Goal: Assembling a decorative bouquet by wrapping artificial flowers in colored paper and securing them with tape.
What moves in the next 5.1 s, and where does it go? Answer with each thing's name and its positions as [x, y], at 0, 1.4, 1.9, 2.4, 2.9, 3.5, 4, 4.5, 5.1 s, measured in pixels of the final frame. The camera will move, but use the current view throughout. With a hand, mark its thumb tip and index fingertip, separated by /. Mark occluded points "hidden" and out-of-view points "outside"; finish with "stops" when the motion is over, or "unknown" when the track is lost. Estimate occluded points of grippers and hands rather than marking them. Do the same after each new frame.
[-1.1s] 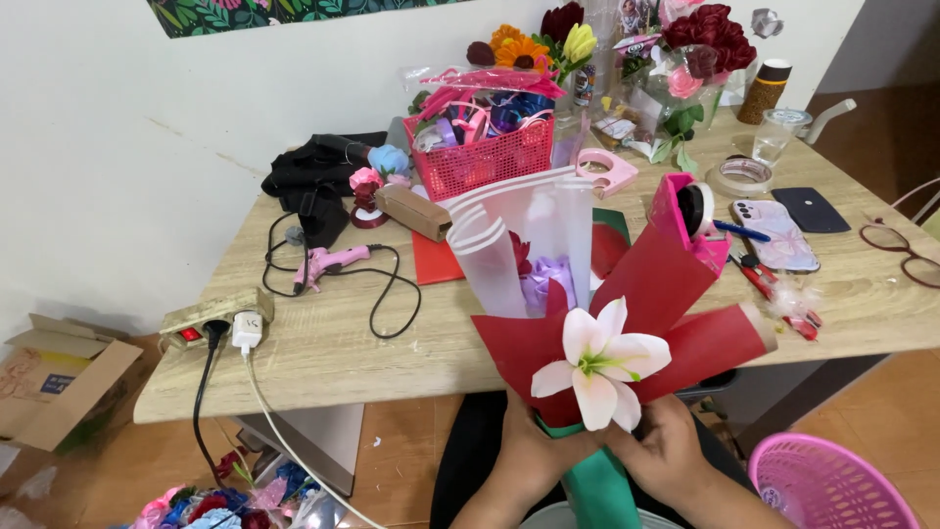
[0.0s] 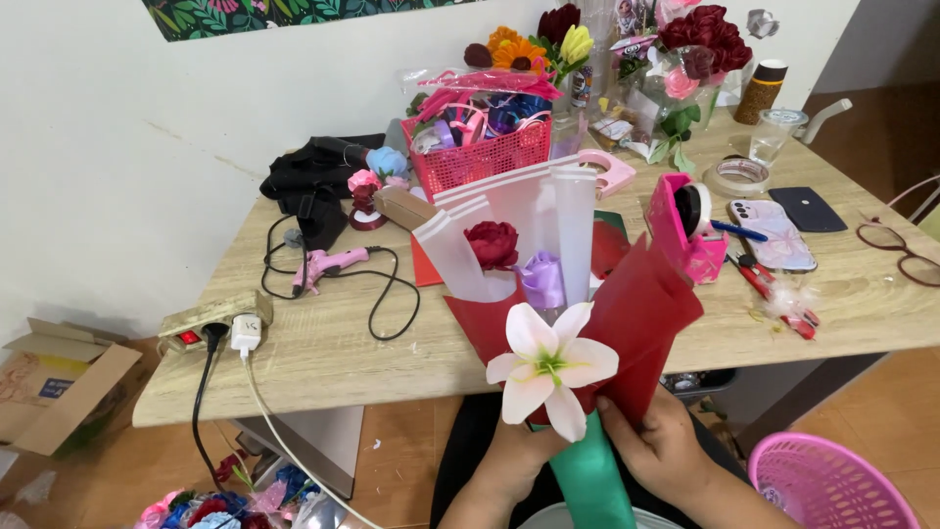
artificial flower bouquet wrapped in red paper: [555, 341] [562, 339] [551, 344] [549, 360] [483, 340] [481, 344] [480, 342] [465, 345] [494, 345]
piece of clear tape: hidden hidden hidden hidden hidden hidden [703, 247] [666, 292] [581, 394]
right hand: [606, 403]/[596, 406] [611, 408]/[615, 360] [608, 432]/[598, 408] [605, 441]/[596, 407] [723, 239]/[733, 221] [708, 235]/[709, 242] [708, 254]/[712, 262] [704, 263]/[704, 263] [609, 399]/[613, 383]

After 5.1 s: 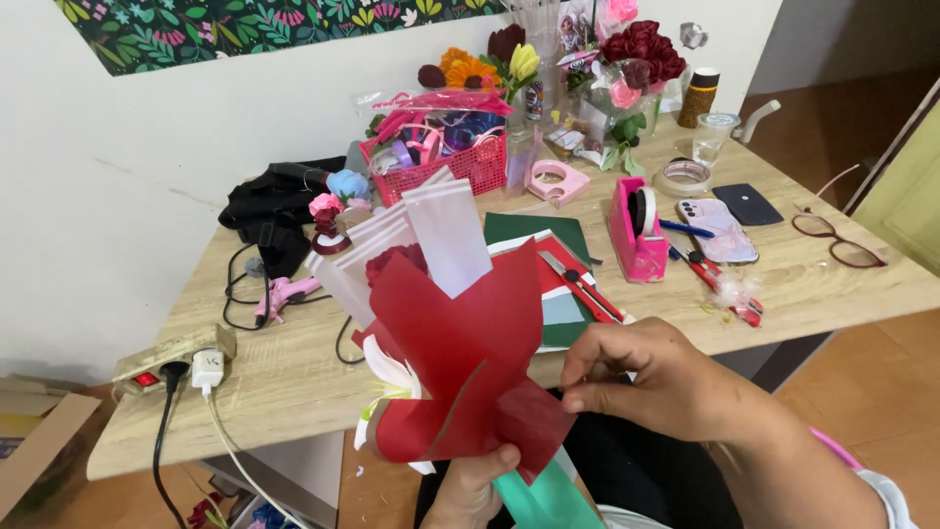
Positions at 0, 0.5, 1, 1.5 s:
artificial flower bouquet wrapped in red paper: [458, 360] [465, 360] [474, 361] [480, 360]
left hand: [516, 445]/[514, 383] [518, 448]/[524, 384] [525, 449]/[529, 378] [532, 466]/[534, 405]

